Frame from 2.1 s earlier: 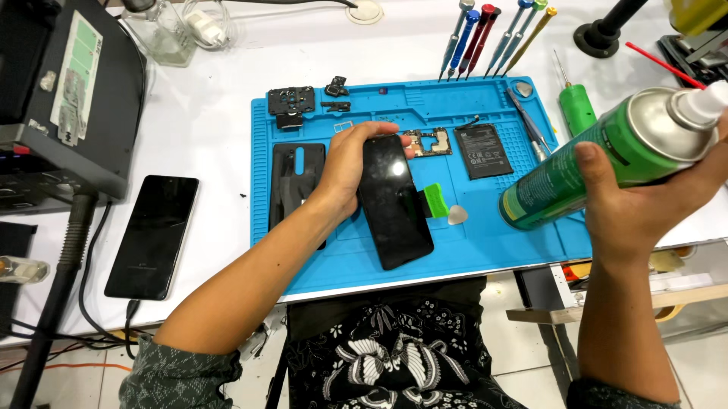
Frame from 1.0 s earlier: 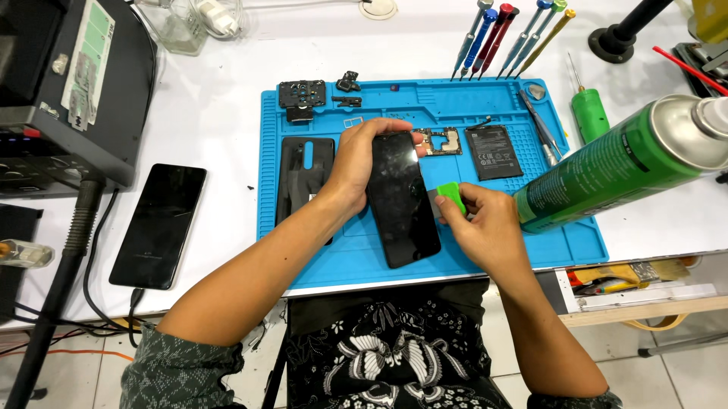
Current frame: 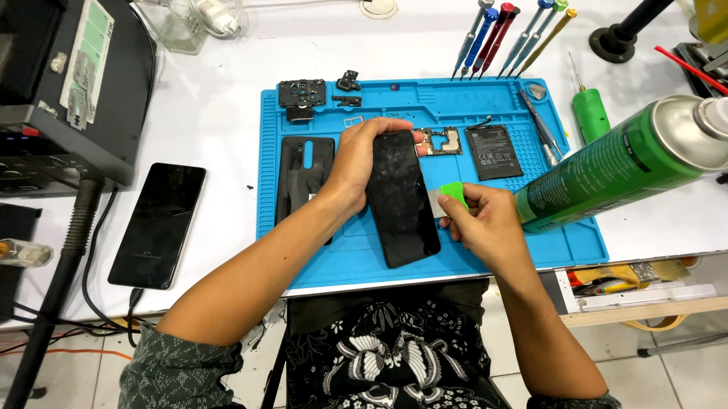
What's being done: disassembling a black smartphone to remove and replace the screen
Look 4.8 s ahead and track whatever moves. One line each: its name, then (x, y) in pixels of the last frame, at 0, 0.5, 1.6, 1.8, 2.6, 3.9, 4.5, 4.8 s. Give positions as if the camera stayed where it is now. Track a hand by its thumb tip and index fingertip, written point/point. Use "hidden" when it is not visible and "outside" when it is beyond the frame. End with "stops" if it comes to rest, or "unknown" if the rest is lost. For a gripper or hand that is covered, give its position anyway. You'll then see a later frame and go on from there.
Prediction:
right hand: (442, 198)/(441, 214) (440, 201)/(449, 224) (438, 199)/(437, 226) (441, 202)/(437, 225) (439, 201)/(439, 228) (439, 196)/(437, 223) (443, 198)/(444, 216) (443, 198)/(442, 209)

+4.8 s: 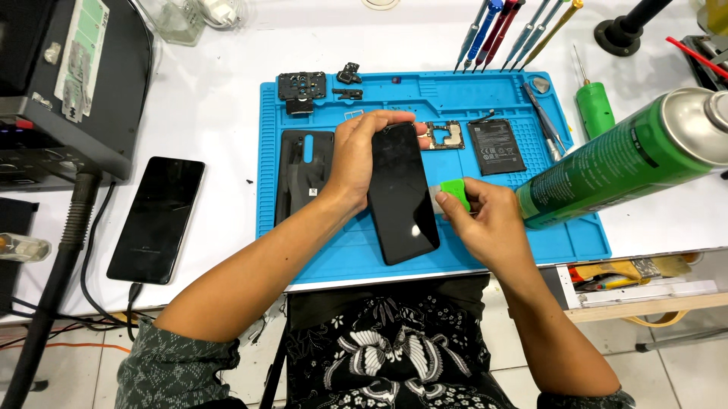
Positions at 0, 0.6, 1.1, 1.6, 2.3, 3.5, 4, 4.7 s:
green-handled metal pry blade: (450, 195) (447, 194) (447, 189) (446, 187) (444, 183) (443, 184) stops
green spray can with red straw: (624, 160) (624, 160) (624, 160) (624, 160) (624, 160) (624, 160) (616, 197) (499, 262)
right hand: (445, 193)/(443, 204) (443, 191)/(443, 208) (439, 186)/(439, 202) (438, 183)/(437, 195) (436, 180)/(436, 202) (657, 155)/(724, 164) (576, 198)/(638, 146) (448, 246)/(450, 188)

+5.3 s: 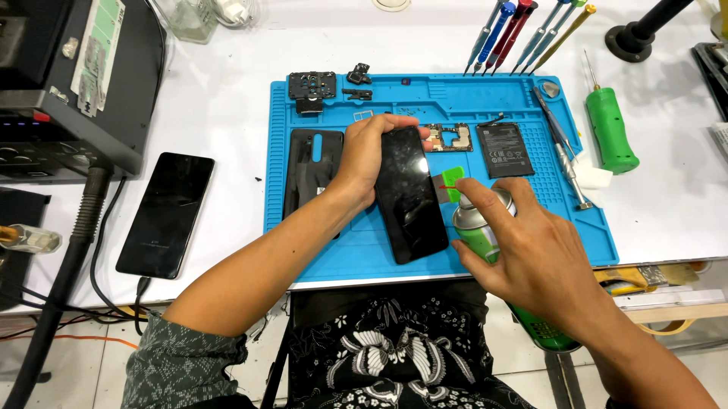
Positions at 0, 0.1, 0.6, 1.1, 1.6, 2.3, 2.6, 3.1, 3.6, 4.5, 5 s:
green spray can with red straw: (510, 264) (510, 263) (511, 263) (640, 189) (632, 159) stops
right hand: (459, 246)/(461, 187) (459, 246)/(461, 188) (459, 246)/(462, 185) (690, 159)/(673, 144) (643, 167)/outside (450, 185)/(450, 199) (446, 186)/(449, 203) (447, 185)/(447, 204) stops

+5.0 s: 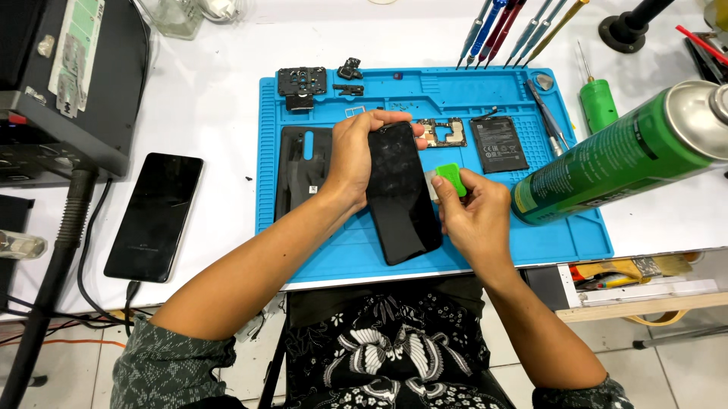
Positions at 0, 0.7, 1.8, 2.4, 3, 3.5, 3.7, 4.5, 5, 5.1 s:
green-handled metal pry blade: (446, 181) (447, 177) (446, 176) (444, 171) (446, 170) (448, 170) (446, 170) (443, 163) stops
right hand: (438, 178)/(438, 202) (437, 174)/(435, 193) (439, 179)/(442, 199) (438, 173)/(443, 193) (431, 169)/(435, 186) (436, 174)/(441, 189) (433, 173)/(436, 189) (434, 163)/(434, 178) stops

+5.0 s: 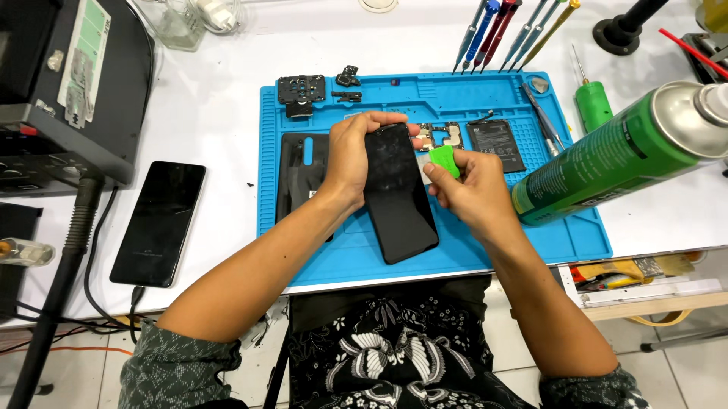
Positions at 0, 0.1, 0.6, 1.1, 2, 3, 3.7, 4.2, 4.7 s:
right hand: (426, 165)/(428, 179) (425, 164)/(427, 182) (426, 164)/(429, 179) (427, 160)/(429, 178) (426, 160)/(430, 176) (428, 159)/(433, 181) (426, 154)/(432, 179) stops

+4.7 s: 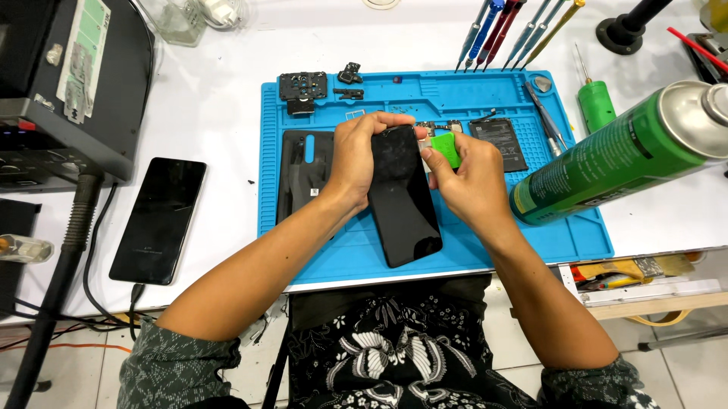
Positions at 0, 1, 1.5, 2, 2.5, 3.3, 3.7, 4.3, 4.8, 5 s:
green spray can with red straw: (620, 155) (620, 155) (620, 155) (574, 184) (512, 239) (508, 239) (507, 239) (575, 192) (611, 154) (613, 155)
left hand: (376, 126)/(405, 120) (389, 130)/(421, 122) (388, 124)/(419, 124) stops
right hand: (428, 149)/(433, 169) (426, 150)/(431, 170) (627, 150)/outside (524, 184)/(625, 93) (456, 218)/(456, 148) (451, 217)/(447, 147) (450, 217)/(447, 147) (538, 170)/(589, 91) (593, 124)/(688, 104) unknown

